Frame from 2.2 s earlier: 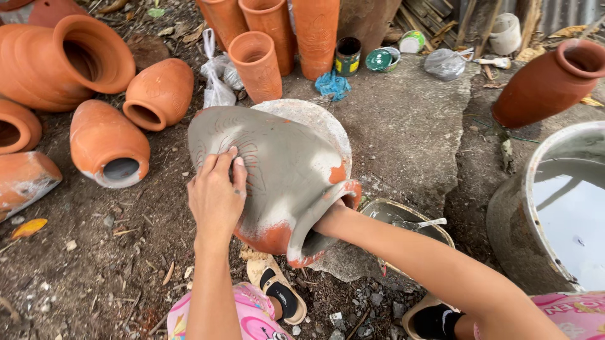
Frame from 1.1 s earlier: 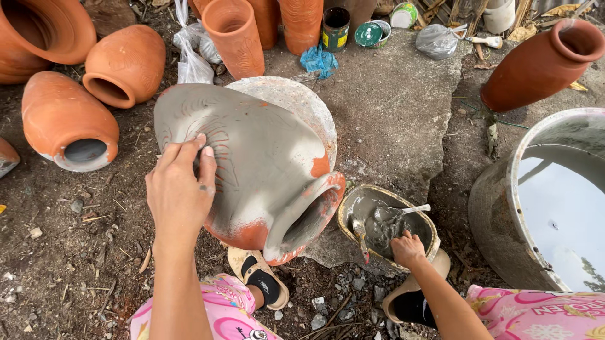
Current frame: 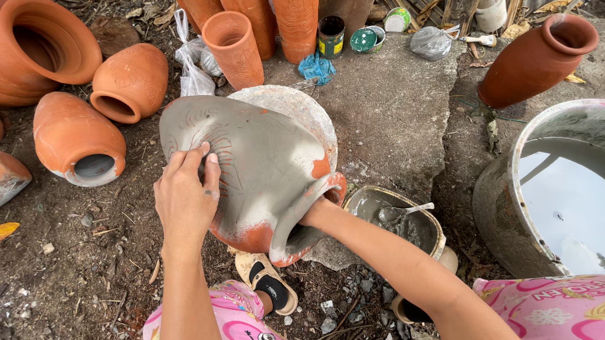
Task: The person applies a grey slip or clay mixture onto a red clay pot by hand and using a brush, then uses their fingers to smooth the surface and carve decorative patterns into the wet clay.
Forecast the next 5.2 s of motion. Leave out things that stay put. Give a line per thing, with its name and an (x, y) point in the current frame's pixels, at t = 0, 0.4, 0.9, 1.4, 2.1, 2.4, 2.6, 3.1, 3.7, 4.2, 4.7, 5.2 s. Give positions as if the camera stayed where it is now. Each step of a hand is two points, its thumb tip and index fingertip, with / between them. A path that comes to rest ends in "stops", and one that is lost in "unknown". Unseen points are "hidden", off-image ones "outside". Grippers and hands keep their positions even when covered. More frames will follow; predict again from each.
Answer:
right hand: (272, 203)/(267, 196) (268, 201)/(263, 193) (263, 205)/(256, 197) (268, 204)/(262, 196) (268, 205)/(260, 196) (264, 204)/(256, 195) (267, 204)/(258, 195) (271, 207)/(263, 198) (357, 264)/(323, 242) (294, 295)/(312, 248) (305, 308)/(325, 254) (290, 290)/(312, 245)

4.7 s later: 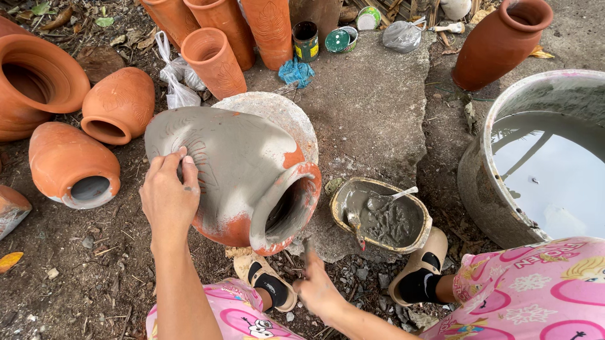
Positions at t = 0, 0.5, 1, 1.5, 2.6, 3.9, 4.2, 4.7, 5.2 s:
paintbrush with red-tipped handle: (357, 229) (357, 229) (357, 229) (357, 229) (357, 229) (357, 229) (357, 229) (363, 217) (382, 206)
left hand: (186, 158)/(183, 150) (187, 159)/(184, 150) (187, 158)/(184, 149) (189, 158)/(185, 149) (189, 157)/(187, 148) (188, 161)/(186, 152) (186, 161)/(183, 153) (179, 164)/(178, 161) (187, 157)/(184, 157)
right hand: (295, 289)/(312, 239) (280, 275)/(299, 233) (288, 289)/(305, 234) (327, 255)/(299, 225) (327, 230)/(294, 214) (517, 215)/(530, 219) (478, 162)/(484, 157) (357, 237)/(348, 226) (374, 213)/(382, 216)

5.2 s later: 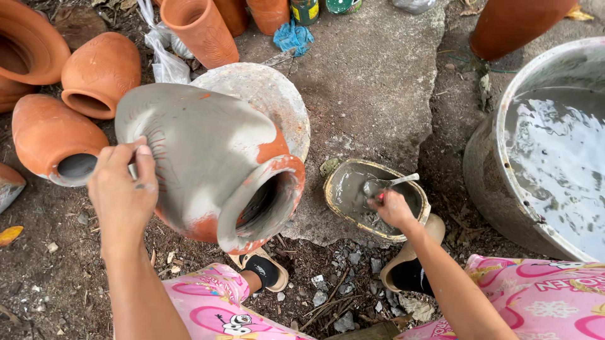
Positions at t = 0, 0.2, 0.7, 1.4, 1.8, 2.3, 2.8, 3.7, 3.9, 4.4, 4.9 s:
red clay pot coated in grey slip: (208, 163) (203, 164) (199, 160) (194, 164) (193, 165) (197, 163) stops
paintbrush with red-tipped handle: (376, 195) (378, 195) (334, 190) (234, 236) (287, 210) (294, 279) (308, 249) (290, 258) (294, 252) (278, 254) (307, 215)
left hand: (143, 148)/(142, 147) (139, 148)/(139, 141) (143, 140)/(142, 134) (142, 141)/(142, 135) (141, 142)/(141, 135) (144, 142)/(142, 135) stops
right hand: (369, 200)/(377, 203) (378, 193)/(380, 199) (376, 162)/(366, 173) (267, 216)/(273, 214) (323, 187)/(322, 195) (330, 280)/(328, 271) (329, 250)/(327, 241) (315, 263)/(316, 252) (330, 242)/(325, 238) (301, 257)/(303, 254) (329, 208)/(331, 204)

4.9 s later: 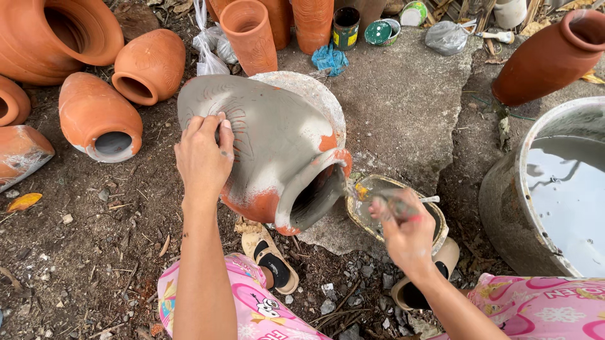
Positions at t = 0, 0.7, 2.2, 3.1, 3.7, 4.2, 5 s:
paintbrush with red-tipped handle: (373, 198) (337, 225) (315, 205) hidden hidden hidden hidden
right hand: (374, 205)/(375, 202) (339, 231)/(338, 222) (320, 203)/(314, 192) (309, 175)/(307, 166) (289, 185)/(285, 181) (271, 190)/(266, 186) (273, 186)/(269, 183)

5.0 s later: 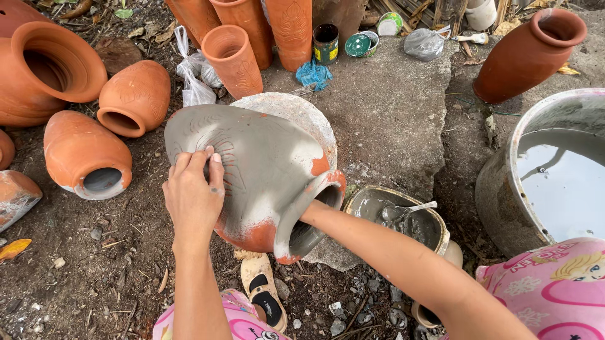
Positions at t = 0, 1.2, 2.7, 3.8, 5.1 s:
red clay pot coated in grey slip: (253, 179) (247, 186) (248, 194) (248, 196) (256, 195)
paintbrush with red-tipped handle: hidden (292, 226) (325, 169) (298, 300) (363, 223)
left hand: (215, 158)/(211, 151) (209, 159)/(204, 153) (191, 159)/(199, 158) (197, 161)/(196, 175) (205, 159)/(203, 168)
right hand: (264, 207)/(259, 204) (313, 225)/(297, 222) (344, 157)/(358, 142) (308, 301)/(303, 282) (374, 225)/(363, 221)

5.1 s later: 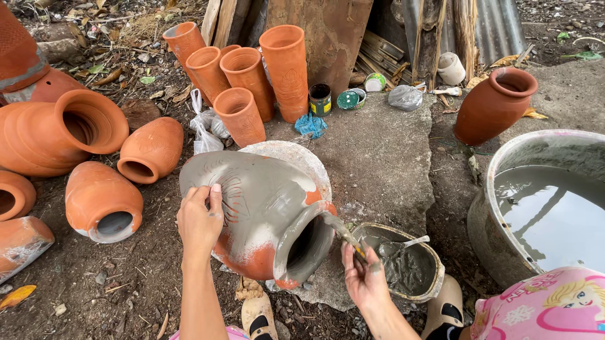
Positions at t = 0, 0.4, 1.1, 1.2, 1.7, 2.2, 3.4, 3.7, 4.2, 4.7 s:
red clay pot coated in grey slip: (257, 216) (257, 213) (261, 207) (262, 206) (249, 204) (251, 202) (246, 210) stops
paintbrush with red-tipped handle: (352, 242) (412, 183) (333, 280) (341, 287) (370, 248) (359, 268) stops
right hand: (361, 244)/(352, 241) (412, 187)/(417, 185) (336, 290)/(334, 282) (345, 289)/(346, 284) (370, 259)/(366, 253) (410, 285)/(403, 281) (339, 229)/(291, 218) (335, 224)/(290, 222) (331, 221)/(284, 213) (329, 221)/(291, 219)

